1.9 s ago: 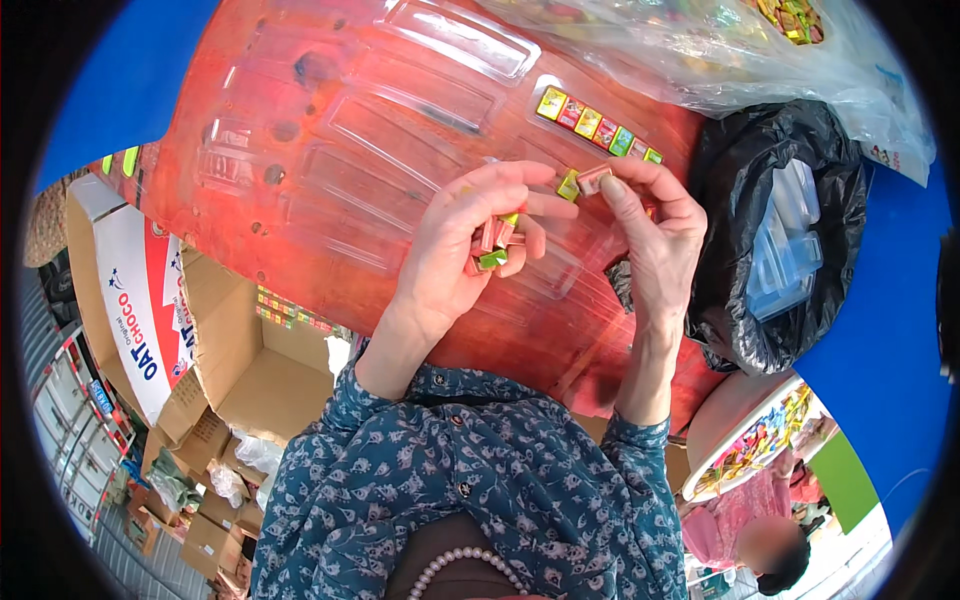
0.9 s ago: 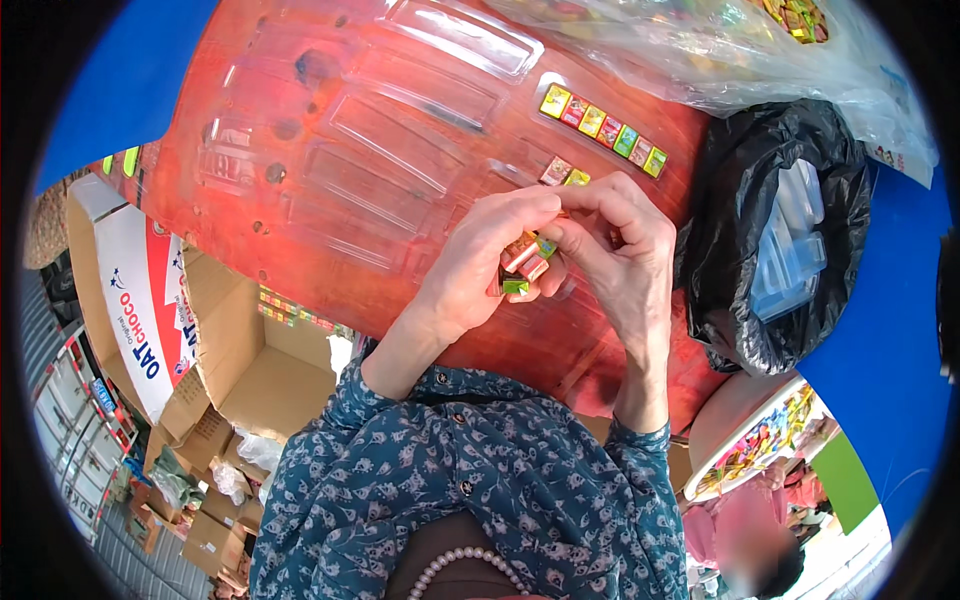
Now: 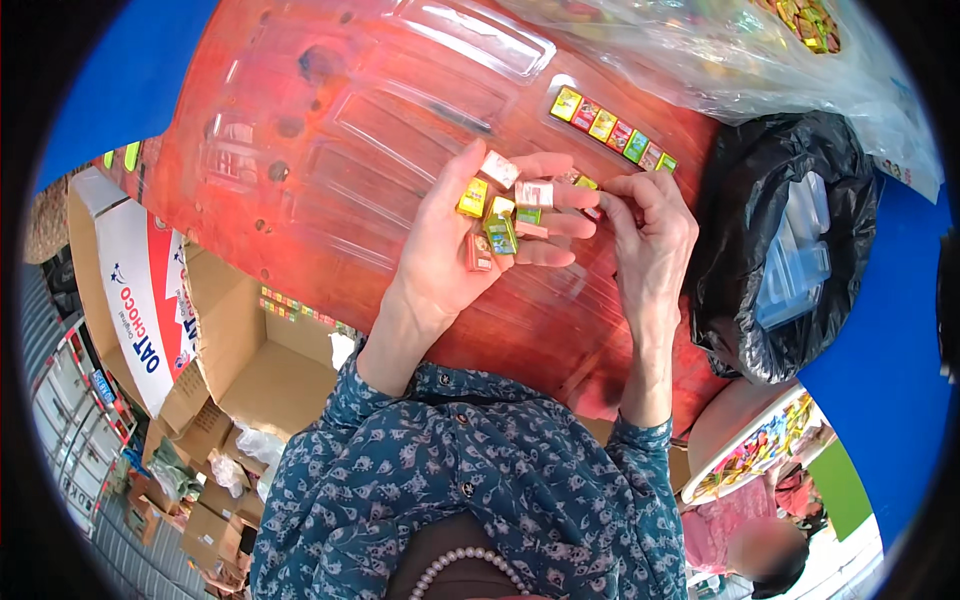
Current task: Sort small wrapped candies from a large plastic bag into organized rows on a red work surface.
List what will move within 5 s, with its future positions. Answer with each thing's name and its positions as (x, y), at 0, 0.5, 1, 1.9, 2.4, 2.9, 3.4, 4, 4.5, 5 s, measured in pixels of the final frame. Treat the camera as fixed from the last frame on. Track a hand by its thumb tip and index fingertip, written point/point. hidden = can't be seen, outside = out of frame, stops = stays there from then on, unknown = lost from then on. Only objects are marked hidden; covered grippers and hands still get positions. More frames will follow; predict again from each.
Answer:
handful of assorted wrapped candies: (498, 213) (513, 212) (518, 203) (499, 163) (539, 178) (537, 172) (533, 177) (513, 188) (510, 183) (495, 179)
yellow wrapped candy: (585, 184) (585, 184) (585, 184) (585, 184) (585, 184) (595, 184) (594, 180) (594, 176) (598, 176) (604, 177)
red wrapped candy: (594, 210) (617, 210) (629, 214) (625, 203) (623, 197) hidden hidden hidden hidden (614, 191)
red wrapped candy: hidden (660, 199) (628, 182) (569, 157) (599, 162) (596, 154) (592, 159) (578, 164) (575, 155) (639, 160)
left hand: (472, 140)/(567, 163) (496, 146)/(574, 153) (522, 140)/(560, 139) (536, 135)/(547, 132) (572, 164)/(570, 156) (569, 161)/(565, 154) (566, 168)/(563, 158) (552, 170)/(552, 163) (550, 162)/(551, 155) (541, 159)/(545, 156)
right hand: (615, 199)/(615, 189) (729, 182)/(658, 153) (648, 199)/(644, 181) (603, 170)/(613, 146) (628, 217)/(643, 198) (610, 202)/(623, 182) (593, 198)/(606, 178) (584, 200)/(589, 177) (572, 187)/(587, 167) (615, 183)/(644, 158)

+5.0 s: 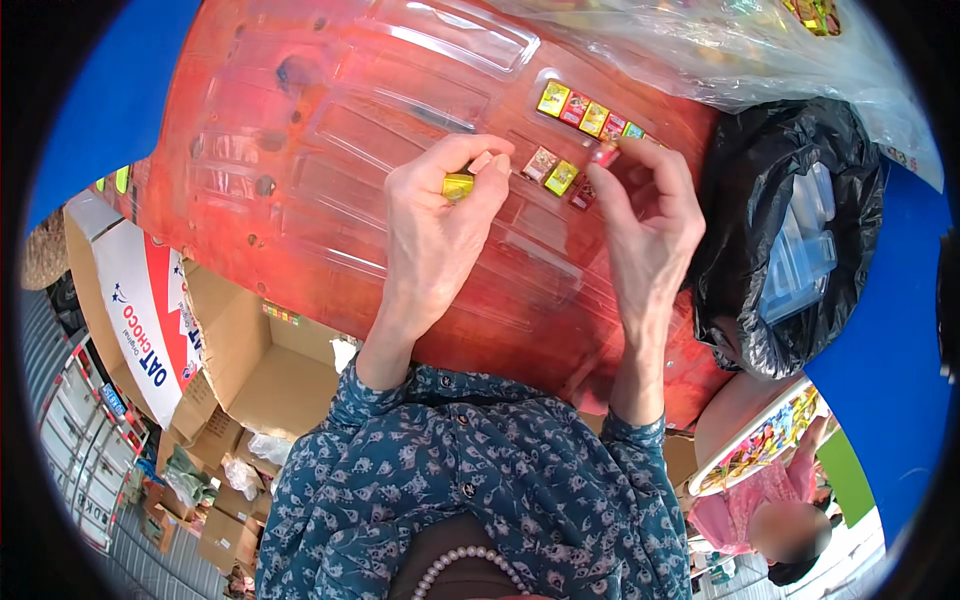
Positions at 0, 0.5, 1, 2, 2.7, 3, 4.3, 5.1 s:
handful of assorted wrapped candies: (459, 184) (501, 201) (461, 197) (449, 176) (503, 187) (474, 173) (345, 221) (377, 192)
pale pink wrapped candy: (540, 163) (540, 163) (525, 161) (510, 149) (496, 144) stops
red wrapped candy: (605, 154) (561, 183) (531, 190) hidden (549, 173) stops
pale pink wrapped candy: hidden hidden hidden hidden hidden hidden (367, 183) (410, 161)
left hand: (504, 161)/(509, 156) (537, 191)/(538, 177) (498, 178)/(503, 164) (490, 151)/(492, 139) (538, 172)/(539, 165) (521, 156)/(532, 151) (306, 170)/(377, 138) (345, 150)/(401, 127)
right hand: (588, 179)/(617, 151) (564, 204)/(572, 165) (547, 210)/(537, 170) (522, 178)/(526, 145) (619, 189)/(622, 169) (614, 187)/(617, 167) (483, 172)/(491, 158) (474, 168)/(485, 155)

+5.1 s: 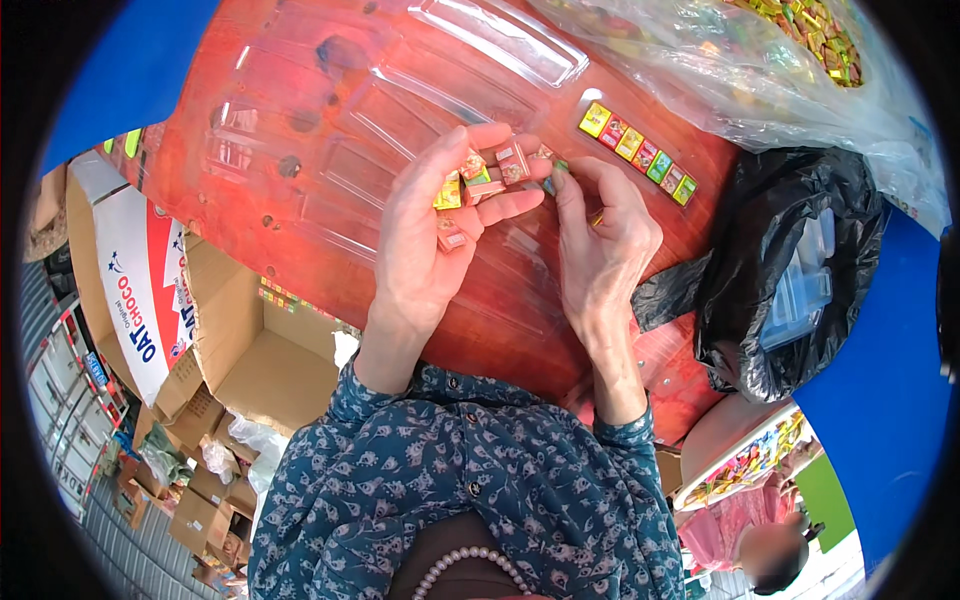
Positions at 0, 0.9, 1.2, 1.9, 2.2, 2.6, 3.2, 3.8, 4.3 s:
handful of assorted wrapped candies: (473, 186) (465, 188) (462, 190) (520, 190) (531, 191) (560, 227) (504, 202) (496, 190) (555, 212)
yellow wrapped candy: (638, 207) (638, 207) (638, 207) (638, 207) (617, 206) (611, 203) stops
red wrapped candy: (651, 219) (651, 219) (651, 219) (651, 219) (629, 217) (620, 214) stops
red wrapped candy: (627, 195) (627, 195) (627, 195) (627, 195) (601, 192) (595, 190) stops
green wrapped candy: (555, 177) (547, 185) (567, 187) (617, 193) (617, 193) (617, 193) (617, 193) (617, 193) hidden
pale pink wrapped candy: (511, 162) (511, 161) (509, 158) (540, 158) (551, 161) (593, 205) (661, 235) (631, 224) (633, 223)
yellow wrapped candy: hidden hidden hidden hidden hidden hidden (467, 188) (461, 183) (526, 203)
left hand: (446, 138)/(504, 127) (430, 131)/(498, 120) (420, 133)/(493, 117) (495, 142)/(546, 126) (512, 144)/(559, 129) (562, 181)/(601, 170) (475, 129)/(564, 131) (454, 121)/(544, 111) (525, 134)/(609, 147)
right hand: (562, 179)/(574, 170) (544, 197)/(556, 163) (558, 199)/(558, 165) (667, 258)/(672, 239) (656, 268)/(655, 230) (622, 232)/(643, 195) (681, 242)/(688, 224) (650, 227)/(665, 225) (605, 246)/(622, 211)

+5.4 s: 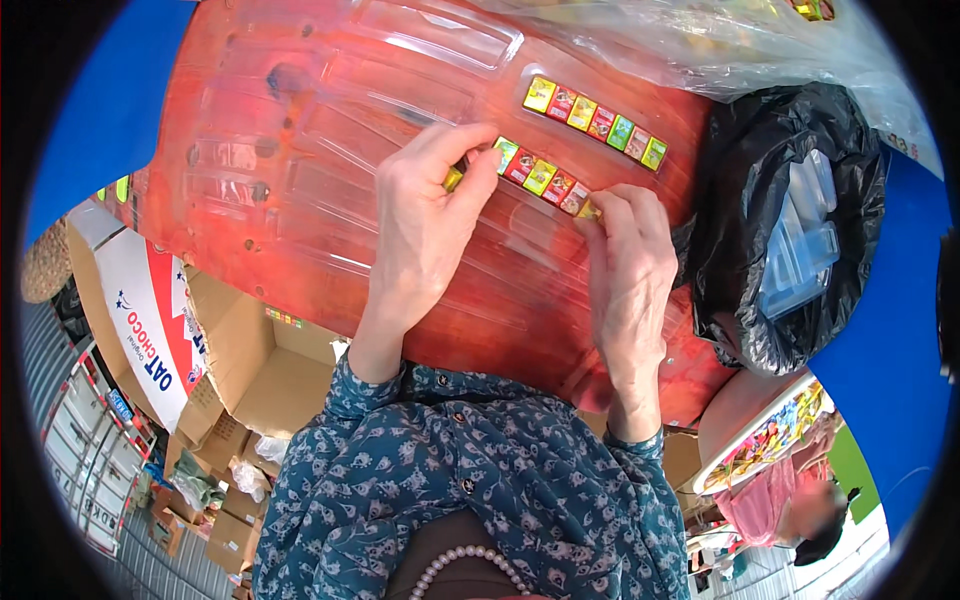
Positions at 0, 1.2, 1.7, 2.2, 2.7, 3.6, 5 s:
handful of assorted wrapped candies: (453, 177) (448, 279) (428, 314) (446, 253) (481, 237) (485, 249) hidden
pale pink wrapped candy: hidden hidden hidden (486, 253) (503, 240) hidden (497, 255)
yellow wrapped candy: (451, 178) (434, 271) (430, 314) (449, 251) (482, 233) (486, 245) (516, 263)
left hand: (491, 152)/(486, 131) (403, 210)/(493, 222) (451, 321)/(461, 296) (480, 255)/(477, 250) (498, 236)/(493, 226) (505, 245)/(504, 233) (479, 240)/(490, 226)
right hand: (594, 230)/(602, 209) (482, 312)/(489, 271) (467, 329)/(470, 307) (548, 277)/(558, 267) (543, 287)/(534, 256) (545, 274)/(543, 257) (537, 275)/(538, 269)

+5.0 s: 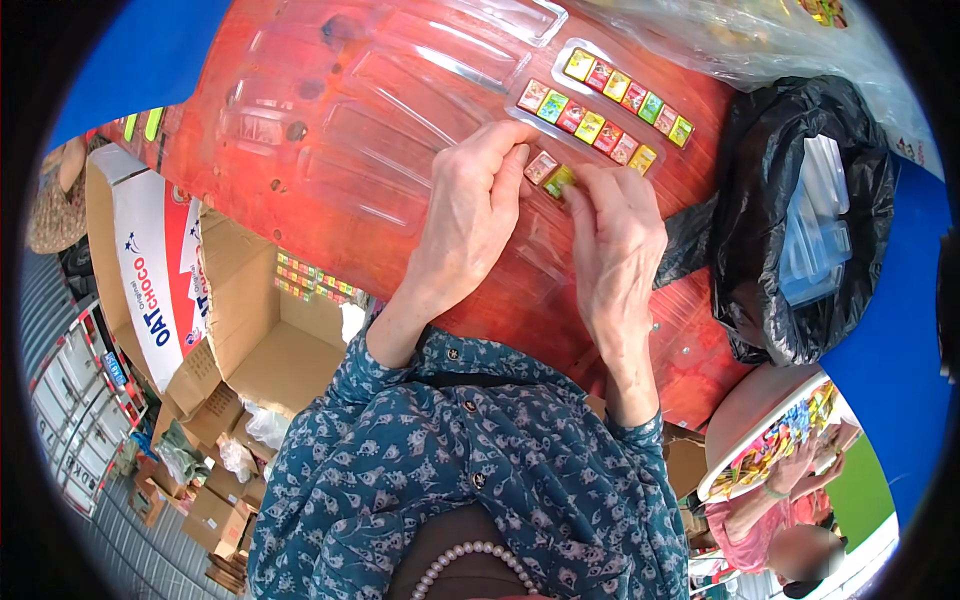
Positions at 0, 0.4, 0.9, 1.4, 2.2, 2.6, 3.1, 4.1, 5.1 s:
yellow wrapped candy: (559, 181) (549, 176) (552, 170) (556, 153) (542, 168) stops
pale pink wrapped candy: hidden hidden (571, 183) (570, 161) (515, 223) (515, 223) (515, 223) hidden hidden
left hand: (522, 148)/(534, 138) (525, 150)/(533, 141) (550, 165)/(546, 143) (543, 134)/(530, 110) (490, 212)/(462, 185) (475, 170)/(470, 155) (512, 186)/(502, 163) (531, 167)/(526, 143) (530, 166)/(525, 146)
right hand: (583, 194)/(585, 185) (560, 195)/(565, 177) (595, 204)/(609, 183) (578, 173)/(594, 144) unknown

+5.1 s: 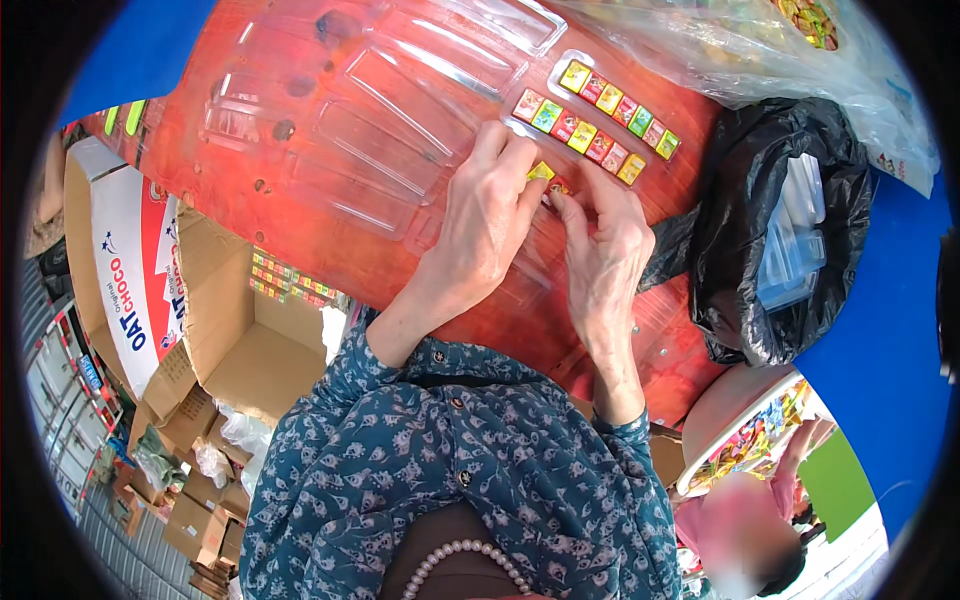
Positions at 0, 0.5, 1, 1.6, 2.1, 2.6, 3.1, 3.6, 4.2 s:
handful of assorted wrapped candies: hidden hidden hidden (490, 164) (501, 173) (478, 150) (536, 146) hidden hidden
pale pink wrapped candy: hidden hidden hidden hidden (467, 230) (648, 193) hidden hidden hidden
left hand: (536, 178)/(535, 159) (537, 178)/(535, 160) (538, 177)/(539, 162) (466, 105)/(524, 121) (416, 108)/(547, 131) (511, 134)/(535, 125) (494, 40)/(605, 78) unknown
right hand: (566, 198)/(576, 185) (562, 202)/(574, 180) (569, 190)/(573, 179) (598, 209)/(601, 199) (475, 256)/(478, 219) (652, 200)/(658, 187) (676, 146)/(684, 71) unknown

